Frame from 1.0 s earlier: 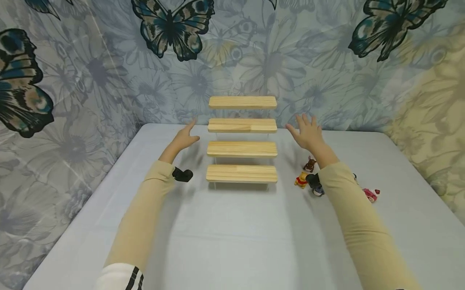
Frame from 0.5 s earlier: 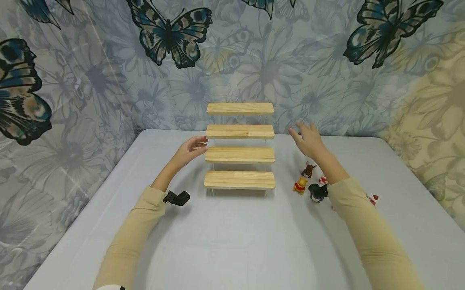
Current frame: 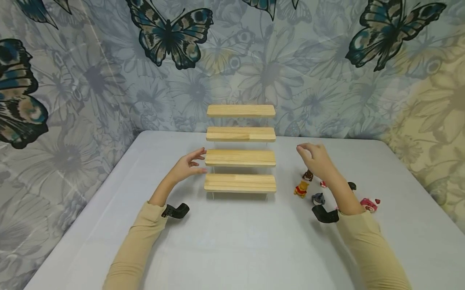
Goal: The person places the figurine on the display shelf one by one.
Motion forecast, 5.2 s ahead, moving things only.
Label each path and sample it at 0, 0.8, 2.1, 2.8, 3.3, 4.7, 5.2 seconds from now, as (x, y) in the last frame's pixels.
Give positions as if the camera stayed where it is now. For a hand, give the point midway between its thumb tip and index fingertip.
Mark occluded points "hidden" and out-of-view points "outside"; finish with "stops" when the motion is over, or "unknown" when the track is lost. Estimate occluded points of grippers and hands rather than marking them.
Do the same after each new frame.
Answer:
yellow Winnie the Pooh figurine: (302, 189) (302, 189) (300, 189) (293, 173) (290, 158) (250, 114) (231, 106)
right hand: (304, 146) (302, 177) (307, 187) (302, 172) (300, 154) (256, 108) (238, 100)

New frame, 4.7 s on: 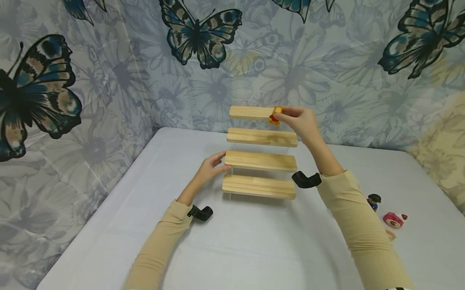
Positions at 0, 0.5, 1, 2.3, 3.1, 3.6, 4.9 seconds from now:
yellow Winnie the Pooh figurine: (275, 117) (257, 108) (243, 105) (239, 104) stops
right hand: (282, 111) (263, 102) (249, 99) (247, 96) (257, 101) (273, 107) (318, 140)

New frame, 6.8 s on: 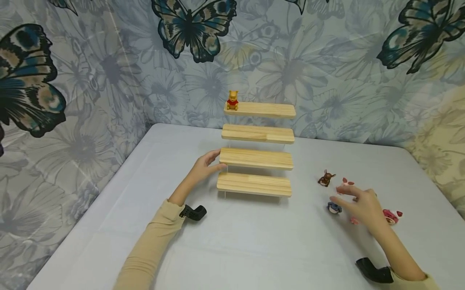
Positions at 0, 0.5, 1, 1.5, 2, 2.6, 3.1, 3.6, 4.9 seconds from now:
blue-gray Eeyore figurine: (334, 208) (334, 208) (333, 206) (333, 205) (330, 197) (329, 184) (322, 167) (312, 146) (285, 112)
right hand: (342, 194) (340, 203) (339, 206) (339, 205) (338, 195) (339, 181) (331, 162) (324, 144) (294, 107)

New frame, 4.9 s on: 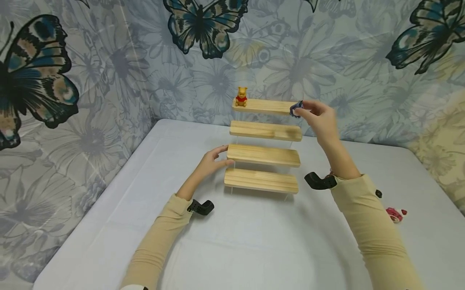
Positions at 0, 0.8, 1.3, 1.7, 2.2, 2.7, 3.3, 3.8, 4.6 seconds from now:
blue-gray Eeyore figurine: (296, 110) (272, 100) (262, 99) stops
right hand: (304, 105) (280, 95) (270, 94) (267, 95) (266, 96) (274, 93) (294, 97) (308, 105) (322, 128)

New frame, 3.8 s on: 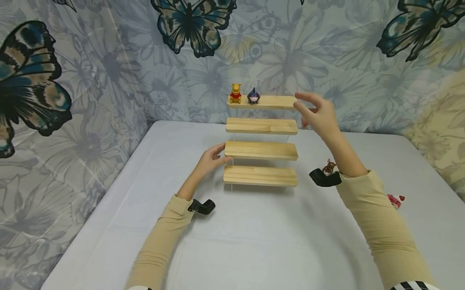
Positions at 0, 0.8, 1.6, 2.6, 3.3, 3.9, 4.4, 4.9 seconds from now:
right hand: (301, 98) (316, 120) (338, 145) (352, 182) (364, 191) (365, 199) (367, 206) (366, 203)

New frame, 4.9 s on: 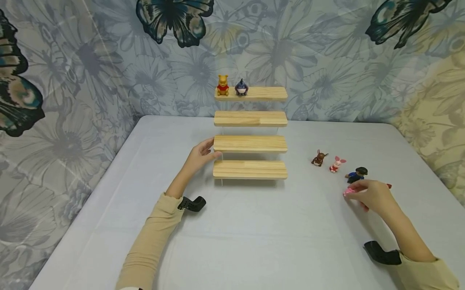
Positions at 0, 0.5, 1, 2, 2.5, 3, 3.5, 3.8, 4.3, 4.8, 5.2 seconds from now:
small round pink figurine: (349, 192) (350, 178) (353, 160) (332, 122) (314, 103) (295, 93) (277, 88) (271, 86) (265, 88) (261, 88) (261, 89)
right hand: (355, 193) (355, 179) (359, 160) (334, 123) (318, 102) (300, 93) (281, 86) (275, 86) (271, 85) (266, 85) (266, 86)

